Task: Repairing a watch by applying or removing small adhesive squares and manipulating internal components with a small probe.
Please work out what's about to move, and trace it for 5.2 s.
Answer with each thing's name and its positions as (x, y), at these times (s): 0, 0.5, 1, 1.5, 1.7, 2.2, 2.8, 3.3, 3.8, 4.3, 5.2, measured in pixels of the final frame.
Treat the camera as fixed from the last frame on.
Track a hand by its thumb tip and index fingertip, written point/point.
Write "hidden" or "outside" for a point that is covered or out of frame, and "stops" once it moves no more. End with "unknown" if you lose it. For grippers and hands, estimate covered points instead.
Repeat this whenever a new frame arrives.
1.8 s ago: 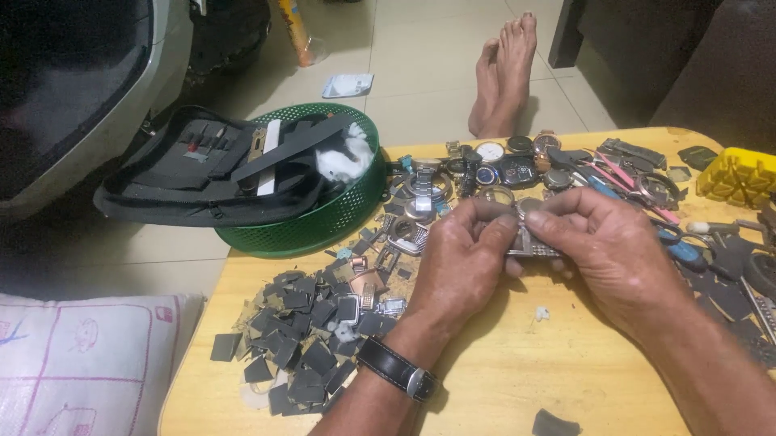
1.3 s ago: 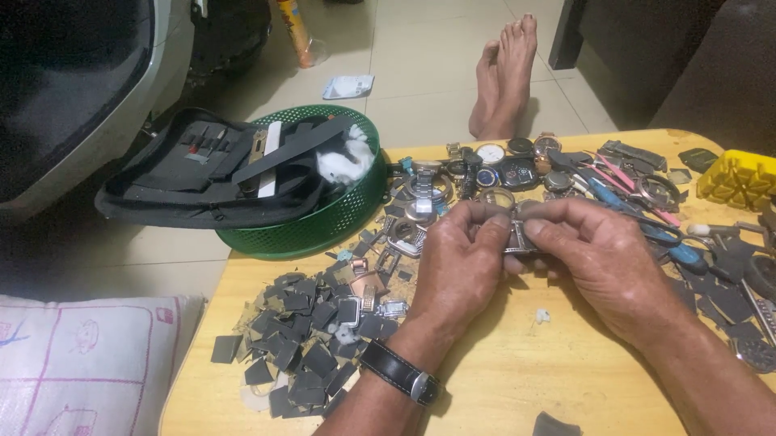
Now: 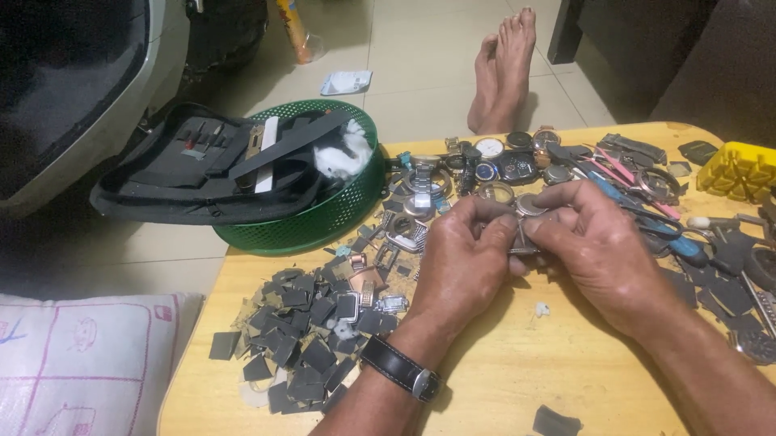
silver rectangular watch case with metal link band: (521, 236) (524, 237) (525, 237) (521, 233) (524, 235) (524, 226) stops
left hand: (511, 224)/(514, 217) (510, 222)/(515, 215) (513, 224)/(515, 217) (509, 220)/(512, 214) (513, 223)/(515, 214) (504, 217)/(503, 210) (507, 219)/(508, 214) (509, 220)/(514, 215) (503, 217)/(508, 205) (510, 216)/(512, 214) (514, 221)/(486, 169)
right hand: (533, 227)/(534, 201) (544, 232)/(534, 217) (545, 229)/(548, 190) (544, 230)/(539, 202) (540, 219)/(544, 196) (543, 233)/(551, 185) (551, 212)/(565, 183) (546, 211)/(555, 186) (543, 219)/(545, 183) (536, 216)/(546, 184) (542, 211)/(546, 192)

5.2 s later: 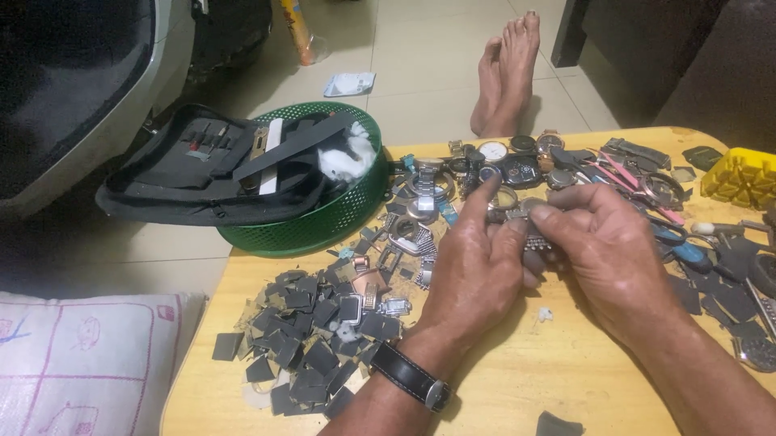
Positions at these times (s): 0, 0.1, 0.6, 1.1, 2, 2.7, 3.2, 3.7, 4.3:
silver rectangular watch case with metal link band: (529, 228) (533, 229) (532, 230) (534, 234) (537, 233) (536, 247) (538, 239) (528, 227) (528, 219)
left hand: (519, 226)/(491, 174) (521, 226)/(495, 183) (525, 230)/(520, 202) (516, 229)/(503, 187) (521, 224)/(529, 231) (517, 229)/(522, 223) (518, 235)/(523, 223) (519, 232)/(521, 214) (511, 221)/(507, 209)

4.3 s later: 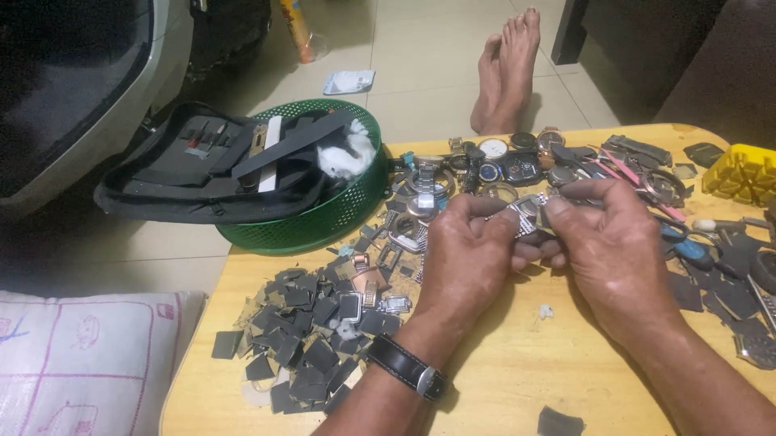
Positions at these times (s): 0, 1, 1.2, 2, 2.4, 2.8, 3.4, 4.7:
right hand: (556, 213)/(562, 191) (546, 217)/(555, 202) (538, 220)/(549, 204) (547, 217)/(557, 200) (532, 227)/(539, 205) (548, 212)/(547, 192) (555, 211)/(558, 191) (538, 226)/(545, 187)

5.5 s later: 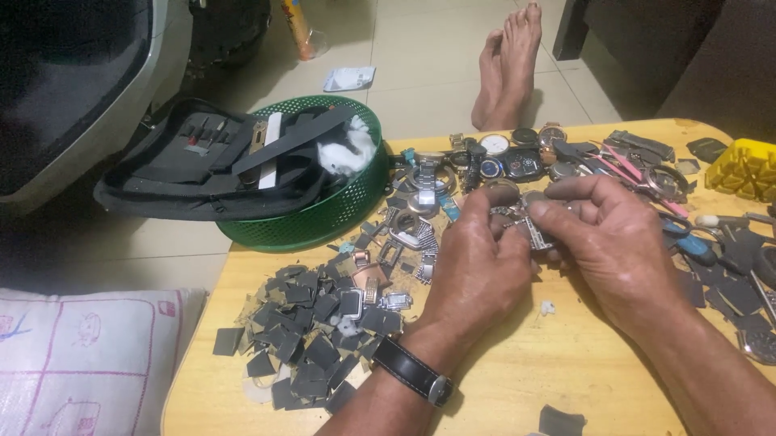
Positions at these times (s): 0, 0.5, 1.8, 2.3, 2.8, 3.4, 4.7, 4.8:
left hand: (518, 234)/(511, 190) (518, 234)/(511, 190) (515, 234)/(510, 189) (522, 240)/(517, 186) (528, 239)/(517, 192) (521, 230)/(516, 208) (524, 225)/(516, 192) (521, 221)/(513, 189)
right hand: (543, 211)/(550, 188) (541, 221)/(534, 204) (555, 208)/(544, 211) (555, 202)/(548, 211) (550, 204)/(544, 207) (560, 219)/(548, 218) (560, 213)/(554, 189) (556, 213)/(551, 184)

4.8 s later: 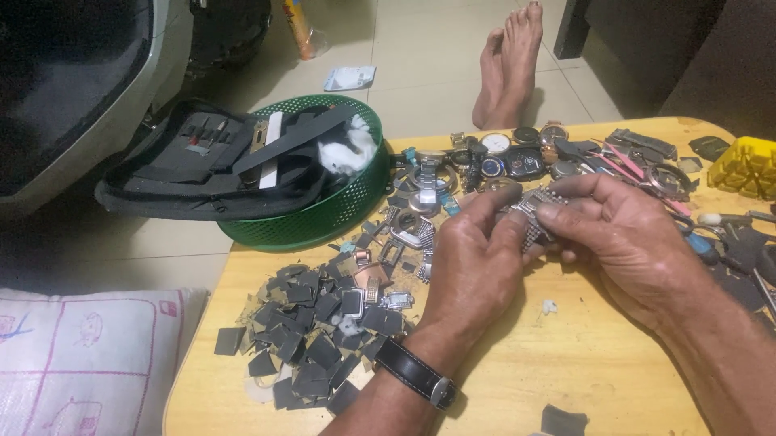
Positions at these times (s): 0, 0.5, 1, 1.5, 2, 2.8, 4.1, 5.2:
left hand: (522, 220)/(515, 188) (514, 220)/(512, 193) (521, 223)/(519, 194) (531, 233)/(519, 198) (529, 228)/(516, 195) (533, 233)/(516, 194) (522, 232)/(508, 184) (523, 231)/(495, 178)
right hand: (558, 211)/(553, 183) (544, 212)/(552, 181) (557, 205)/(554, 190) (551, 208)/(559, 182) (551, 214)/(558, 183) (562, 200)/(564, 179) (547, 211)/(544, 198) (554, 216)/(554, 181)

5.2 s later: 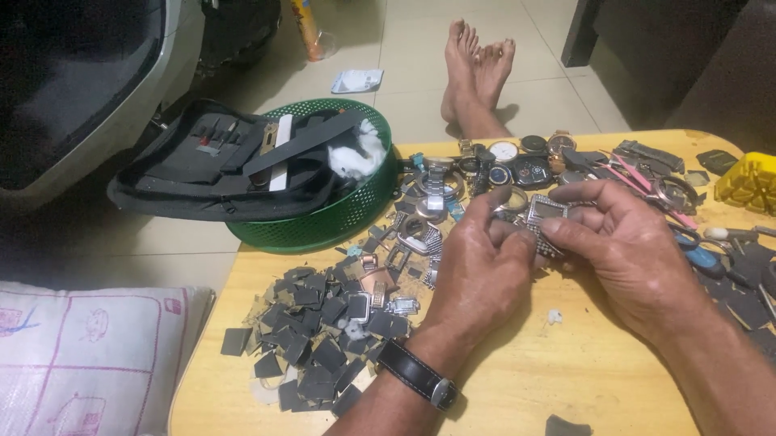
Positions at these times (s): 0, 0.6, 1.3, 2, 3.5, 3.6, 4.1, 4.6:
silver rectangular watch case with metal link band: (543, 220) (539, 228) (539, 223) (541, 223) (547, 233) (546, 232) (554, 240) (553, 243)
left hand: (527, 240)/(500, 186) (527, 241)/(502, 185) (522, 237)/(517, 202) (529, 234)/(524, 209) (543, 245)/(533, 210) (545, 245)/(532, 209) (548, 246)/(551, 214) (537, 236)/(544, 219)
right hand: (558, 225)/(557, 189) (554, 217)/(552, 199) (560, 219)/(556, 192) (560, 224)/(550, 194) (571, 208)/(576, 190) (569, 211)/(575, 191) (573, 211)/(571, 189) (566, 210)/(569, 200)

